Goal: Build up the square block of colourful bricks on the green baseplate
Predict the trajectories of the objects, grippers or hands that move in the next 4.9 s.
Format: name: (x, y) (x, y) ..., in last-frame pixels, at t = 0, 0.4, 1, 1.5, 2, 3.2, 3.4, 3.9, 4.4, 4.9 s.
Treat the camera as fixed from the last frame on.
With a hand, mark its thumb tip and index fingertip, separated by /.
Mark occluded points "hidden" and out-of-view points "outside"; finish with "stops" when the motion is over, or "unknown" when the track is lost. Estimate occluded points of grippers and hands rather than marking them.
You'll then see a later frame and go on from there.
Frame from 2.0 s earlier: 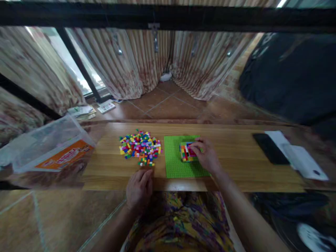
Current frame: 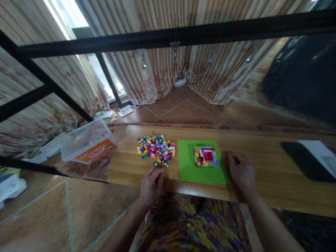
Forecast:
left hand: (161, 175)/(166, 172) (159, 153)/(162, 151) (161, 154)/(161, 152) (161, 155)/(159, 157) (165, 152)/(163, 154) (203, 154)/(208, 153) (203, 154)/(208, 152) (204, 152)/(208, 151) (204, 154)/(208, 153) (204, 153)/(203, 143)

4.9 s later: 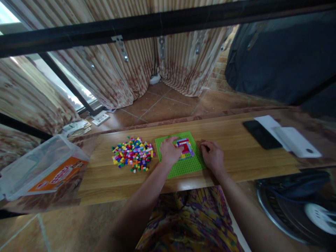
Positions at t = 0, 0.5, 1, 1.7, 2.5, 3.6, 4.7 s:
left hand: (181, 148)/(179, 139) (183, 149)/(180, 140) (180, 151)/(179, 142) (144, 162)/(146, 159) (177, 152)/(185, 150) (179, 151)/(182, 153) (181, 147)/(181, 148)

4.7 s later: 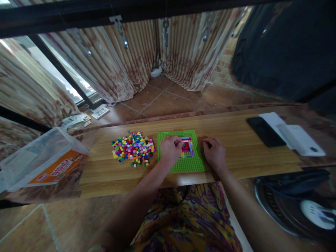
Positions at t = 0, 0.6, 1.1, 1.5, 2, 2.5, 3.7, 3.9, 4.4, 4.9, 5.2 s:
small dark brick: hidden hidden hidden hidden (169, 154) (184, 142) hidden hidden hidden hidden hidden
small yellow brick: hidden hidden hidden hidden hidden (149, 163) (149, 163) (149, 163) (149, 163) (149, 163) (157, 159)
left hand: (182, 143)/(182, 144) (172, 153)/(175, 152) (144, 167)/(147, 165) (147, 164)/(148, 164) (168, 154)/(171, 155) (181, 148)/(186, 146) (184, 148)/(190, 145) (182, 152)/(187, 144) (146, 167)/(148, 164) (149, 164)/(151, 163) (151, 162)/(153, 162)

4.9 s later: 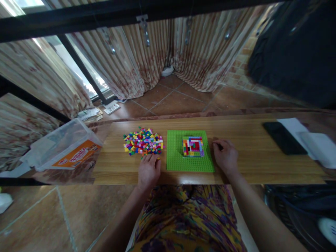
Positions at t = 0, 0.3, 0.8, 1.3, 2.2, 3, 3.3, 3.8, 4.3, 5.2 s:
small yellow brick: (158, 158) (167, 155) (183, 149) hidden hidden hidden hidden hidden hidden hidden
small white brick: (143, 160) (143, 160) (143, 160) (143, 160) (143, 160) (143, 160) (149, 158) (158, 156) (169, 154) (187, 147)
left hand: (158, 159)/(160, 159) (160, 157)/(162, 158) (182, 150)/(188, 148) (190, 146)/(195, 144) (192, 146)/(196, 141) (188, 150)/(191, 142) (148, 161)/(146, 157) (144, 160)/(143, 162) (169, 155)/(170, 155) (185, 148)/(190, 146)

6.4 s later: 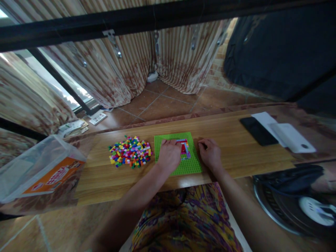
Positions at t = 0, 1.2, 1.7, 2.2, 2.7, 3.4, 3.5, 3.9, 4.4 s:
small white brick: hidden hidden hidden (172, 149) (172, 150) (171, 146) (173, 146) (173, 144) (123, 156)
left hand: (177, 150)/(179, 151) (176, 148)/(179, 145) (176, 147)/(179, 146) (176, 148)/(178, 147) (176, 148)/(178, 148) (175, 148)/(174, 143) (176, 148)/(174, 143) (178, 148)/(175, 143) (126, 158)/(126, 155)

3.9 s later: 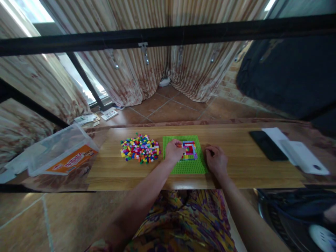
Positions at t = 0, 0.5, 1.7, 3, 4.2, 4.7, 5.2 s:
pile of loose colourful bricks: (140, 148) (140, 148) (141, 152) (147, 157) (141, 151) stops
small white brick: (181, 146) (135, 150) hidden hidden (151, 148) (155, 155) (163, 159)
small orange brick: (179, 146) hidden hidden hidden hidden (157, 158) (166, 160)
left hand: (184, 151)/(183, 146) (136, 152)/(136, 150) (136, 142)/(139, 139) (145, 136)/(150, 138) (152, 152)/(153, 148) (156, 157)/(157, 152) (164, 161)/(166, 160)
right hand: (207, 150)/(204, 150) (207, 150)/(205, 150) (142, 147)/(145, 138) (161, 153)/(157, 149) (155, 152)/(148, 145) (162, 157)/(158, 153) (166, 163)/(163, 158)

